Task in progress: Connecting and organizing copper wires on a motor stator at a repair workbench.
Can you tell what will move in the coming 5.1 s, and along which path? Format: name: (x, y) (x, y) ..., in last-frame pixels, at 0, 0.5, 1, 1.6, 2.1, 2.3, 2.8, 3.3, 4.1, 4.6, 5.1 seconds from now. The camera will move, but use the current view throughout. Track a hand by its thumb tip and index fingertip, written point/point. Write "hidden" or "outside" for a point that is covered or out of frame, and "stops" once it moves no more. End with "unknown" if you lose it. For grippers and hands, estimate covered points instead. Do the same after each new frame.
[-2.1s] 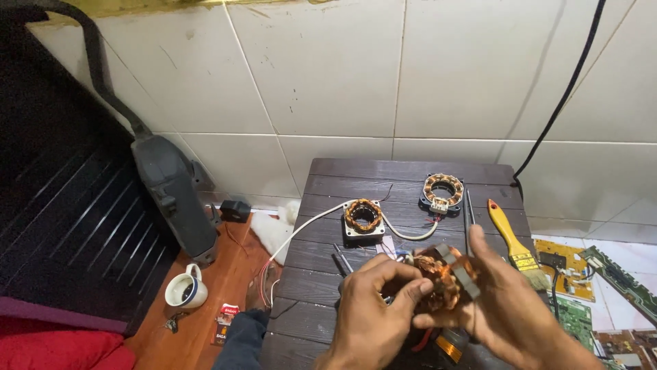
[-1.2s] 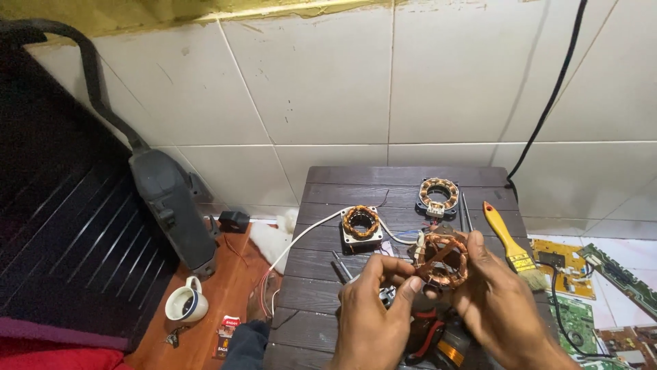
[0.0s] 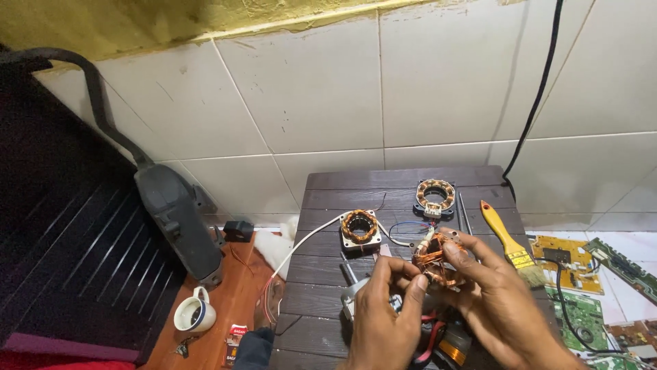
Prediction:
copper-wound motor stator with blue lead: (439, 261) (452, 254) (461, 248) (460, 253) (468, 251) (466, 253) (468, 247) (460, 252) (490, 236) (540, 225) (543, 238)
loose coil of copper wire: hidden hidden hidden hidden hidden hidden hidden (402, 307) (444, 323) (560, 320) (556, 327)
left hand: (419, 278)/(415, 277) (430, 271)/(424, 270) (446, 275)/(445, 285) (436, 274)/(430, 283) (447, 291)/(436, 296) (455, 298)/(436, 301) (409, 292)/(421, 297) (418, 299)/(432, 294) (463, 332)/(462, 307) (389, 259)/(395, 248) (465, 259)/(472, 228)
right hand: (447, 249)/(436, 233) (459, 243)/(446, 226) (471, 233)/(460, 229) (475, 230)/(453, 234) (489, 223)/(468, 232) (489, 224)/(463, 232) (488, 224)/(473, 224) (480, 226)/(455, 221) (521, 220)/(489, 214) (576, 208)/(530, 199) (586, 218)/(542, 213)

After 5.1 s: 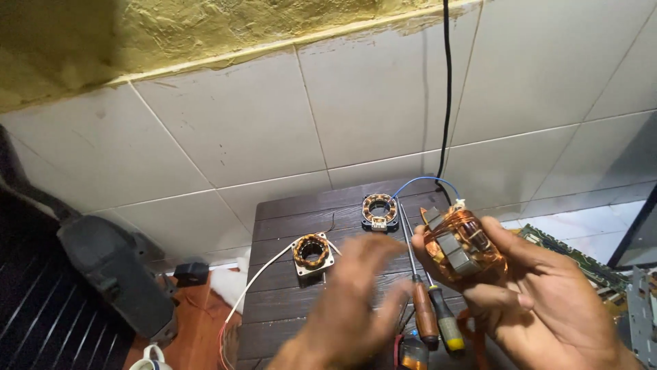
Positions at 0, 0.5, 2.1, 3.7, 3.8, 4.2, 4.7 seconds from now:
copper-wound motor stator with blue lead: (461, 245) (449, 259) (542, 243) (429, 243) (423, 247) (423, 252) (407, 263)
loose coil of copper wire: (475, 332) (417, 359) (315, 264) (271, 318) stops
left hand: (397, 276)/(400, 245) outside/(492, 347) (299, 275)/(291, 277) unknown
right hand: (491, 221)/(455, 222) (480, 226)/(428, 225) (558, 225)/(501, 220) (451, 244)/(454, 219) (440, 250)/(443, 226) (438, 240)/(428, 235) (428, 248)/(390, 240)

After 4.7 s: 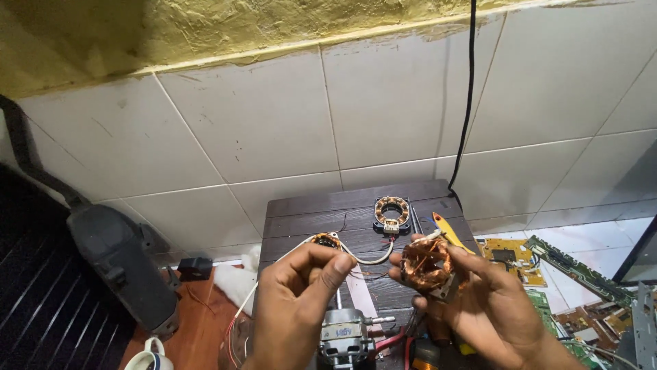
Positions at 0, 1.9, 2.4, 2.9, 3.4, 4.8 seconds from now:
copper-wound motor stator with blue lead: (428, 265) (459, 264) (474, 294) (464, 293) (436, 276) (416, 311)
left hand: (349, 259)/(351, 270) (462, 344)/(462, 332) (441, 323)/(439, 317) unknown
right hand: (451, 251)/(411, 242) (488, 233)/(437, 245) (519, 304)/(473, 261) (509, 308)/(465, 263) (470, 251)/(426, 248) (429, 309)/(398, 261)

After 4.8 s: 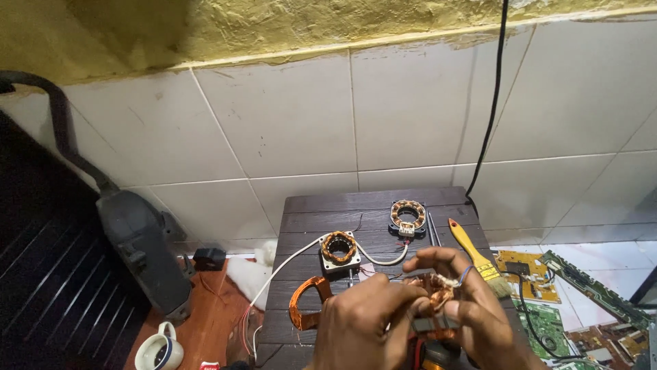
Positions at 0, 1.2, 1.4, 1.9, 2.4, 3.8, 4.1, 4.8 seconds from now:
copper-wound motor stator with blue lead: (435, 306) (440, 317) (444, 319) (448, 325) (446, 329) (470, 316) (470, 315) (454, 313)
left hand: (419, 303)/(420, 299) (428, 305)/(414, 291) (431, 302)/(432, 299) (423, 322)/(427, 315) (424, 321)/(417, 322) (426, 300)/(423, 305) (429, 302)/(424, 297) (422, 294)/(429, 304)
right hand: (449, 306)/(418, 260) (452, 290)/(416, 265) (461, 291)/(428, 268) (460, 298)/(421, 270) (454, 301)/(420, 274) (488, 288)/(455, 270) (486, 288)/(458, 274) (470, 255)/(429, 282)

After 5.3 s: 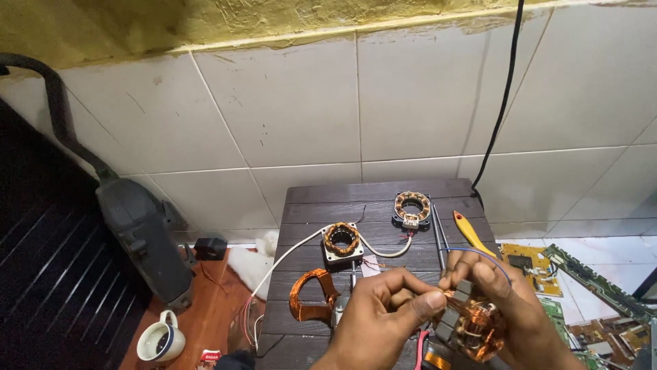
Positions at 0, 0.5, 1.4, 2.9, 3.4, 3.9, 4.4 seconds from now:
copper-wound motor stator with blue lead: (468, 324) (460, 287) (444, 276) (425, 263) (425, 262) (439, 255) (417, 278)
loose coil of copper wire: (312, 296) (312, 296) (312, 296) (312, 296) (312, 296) (328, 301) (326, 283)
left hand: (438, 295)/(435, 300) (424, 296)/(421, 309) (447, 336)/(440, 305) (422, 284)/(429, 301) (420, 280)/(431, 298) (424, 312)/(410, 313) (394, 281)/(395, 283)
right hand: (480, 266)/(455, 287) (483, 237)/(449, 257) (474, 249)/(427, 255) (450, 287)/(434, 227) (435, 280)/(438, 237) (440, 273)/(453, 232) (420, 300)/(413, 250)

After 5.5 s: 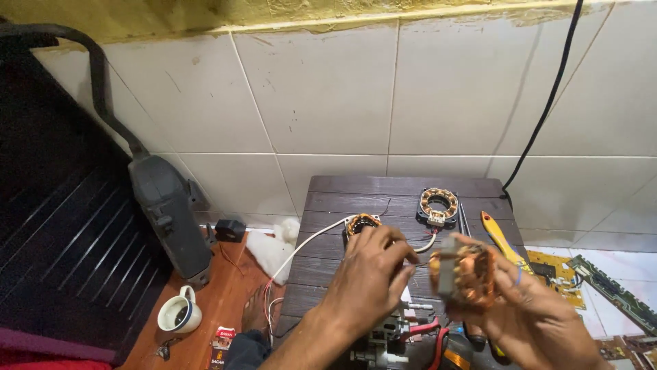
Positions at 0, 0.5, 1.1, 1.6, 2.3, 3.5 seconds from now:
copper-wound motor stator with blue lead: (463, 272) (492, 250) (493, 260) (528, 249) (566, 251) (631, 226)
loose coil of copper wire: hidden (421, 265) (454, 308) (445, 253) (486, 235) (367, 225)
left hand: (408, 270)/(415, 259) (411, 288)/(427, 256) (414, 283)/(445, 265) (358, 232)/(369, 232) (309, 228)/(307, 225) (348, 229)/(355, 222)
right hand: (496, 273)/(457, 245) (526, 257)/(489, 222) (533, 264)/(487, 226) (569, 257)/(522, 217) (614, 254)/(555, 216) outside/(621, 201)

